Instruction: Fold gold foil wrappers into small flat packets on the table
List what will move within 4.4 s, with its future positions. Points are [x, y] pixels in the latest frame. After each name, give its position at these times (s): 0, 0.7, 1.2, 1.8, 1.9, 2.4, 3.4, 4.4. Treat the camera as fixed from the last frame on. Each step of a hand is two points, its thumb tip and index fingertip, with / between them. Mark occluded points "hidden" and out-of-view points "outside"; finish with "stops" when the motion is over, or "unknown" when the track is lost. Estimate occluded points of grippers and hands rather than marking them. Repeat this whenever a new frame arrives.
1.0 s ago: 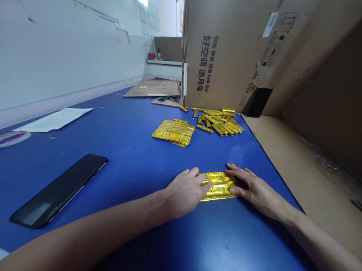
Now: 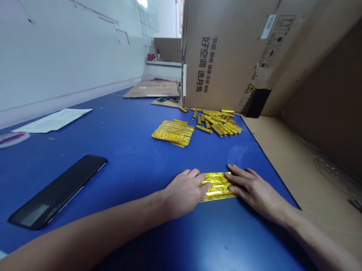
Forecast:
gold foil wrapper sheet: [217, 186] [213, 186] [216, 192] [217, 192] [217, 192] [219, 190] [219, 200] [221, 201]
left hand: [207, 196]/[210, 187] [204, 195]/[208, 187] [212, 213]/[216, 211] [215, 223]/[216, 204] [215, 226]/[214, 205] [217, 246]/[216, 202] outside/[230, 220] outside/[226, 212]
right hand: [231, 187]/[224, 174] [218, 215]/[212, 179] [226, 193]/[217, 179] [225, 189]/[217, 179] [225, 190]/[217, 179] [232, 179]/[225, 171] [223, 209]/[213, 176] [225, 218]/[213, 176]

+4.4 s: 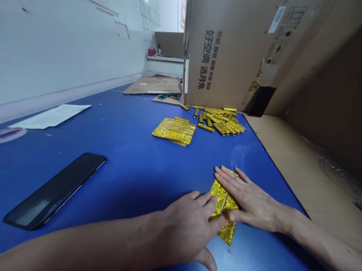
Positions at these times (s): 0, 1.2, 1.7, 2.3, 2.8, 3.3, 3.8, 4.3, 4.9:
left hand: outside/[229, 214] outside/[229, 219] outside/[229, 229] outside/[229, 229] outside/[228, 223] outside/[228, 225] outside/[225, 223] outside/[229, 220] outside/[241, 227]
right hand: [227, 220]/[215, 176] [228, 197]/[220, 172] [230, 177]/[227, 162] [229, 193]/[223, 193] [229, 194]/[224, 188] [236, 188]/[227, 175] [225, 193]/[212, 177] stops

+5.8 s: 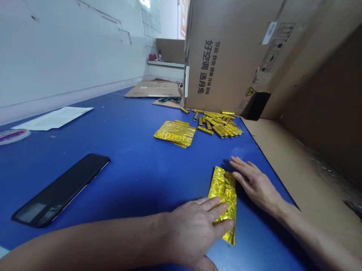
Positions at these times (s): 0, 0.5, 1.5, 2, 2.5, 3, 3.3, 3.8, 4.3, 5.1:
left hand: outside/[235, 221] outside/[235, 224] outside/[229, 215] unknown
right hand: [234, 174]/[227, 163] [225, 198]/[214, 179] [225, 199]/[213, 181] [226, 176]/[221, 162] [227, 174]/[225, 157] [222, 189]/[212, 168] [215, 203]/[204, 177] [212, 173]/[209, 156] unknown

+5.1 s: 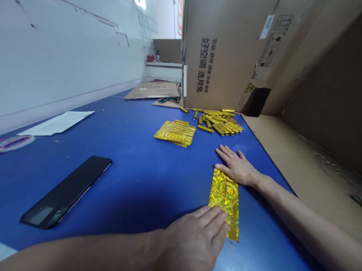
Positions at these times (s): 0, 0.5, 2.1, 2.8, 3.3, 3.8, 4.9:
right hand: [216, 166]/[216, 150] [212, 220]/[200, 184] [206, 175]/[201, 158] [205, 173]/[203, 154] [239, 179]/[239, 183] [251, 242]/[240, 236] [248, 234]/[233, 222]

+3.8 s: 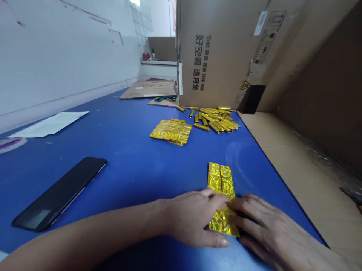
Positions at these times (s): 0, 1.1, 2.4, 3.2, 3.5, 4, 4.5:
gold foil wrapper sheet: [222, 196] [221, 189] stops
left hand: [227, 249]/[230, 201] [215, 211]/[228, 200] [212, 200]/[222, 186] [210, 211]/[233, 196] [209, 210]/[227, 199] [211, 208]/[225, 198] [212, 208]/[228, 194]
right hand: [244, 236]/[233, 230] [241, 228]/[226, 217] [234, 203]/[231, 206] [235, 201]/[231, 193] [236, 201]/[231, 192] [236, 201]/[235, 202] [236, 203]/[230, 204]

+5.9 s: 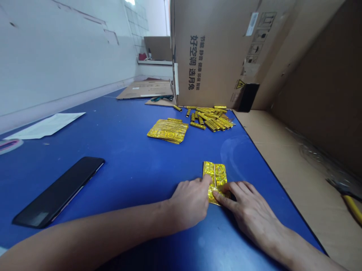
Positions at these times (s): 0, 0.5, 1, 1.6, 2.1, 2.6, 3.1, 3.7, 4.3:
left hand: [203, 196]/[208, 187] [214, 215]/[218, 204] [215, 234]/[209, 201] [213, 243]/[214, 194] [214, 240]/[207, 189] [216, 237]/[213, 188] stops
right hand: [226, 200]/[213, 197] [229, 201]/[214, 197] [225, 203]/[214, 195] [222, 217]/[214, 200] [220, 228]/[213, 204] [221, 228]/[214, 204] [221, 225]/[215, 205] [222, 229]/[212, 202] [224, 234]/[214, 203]

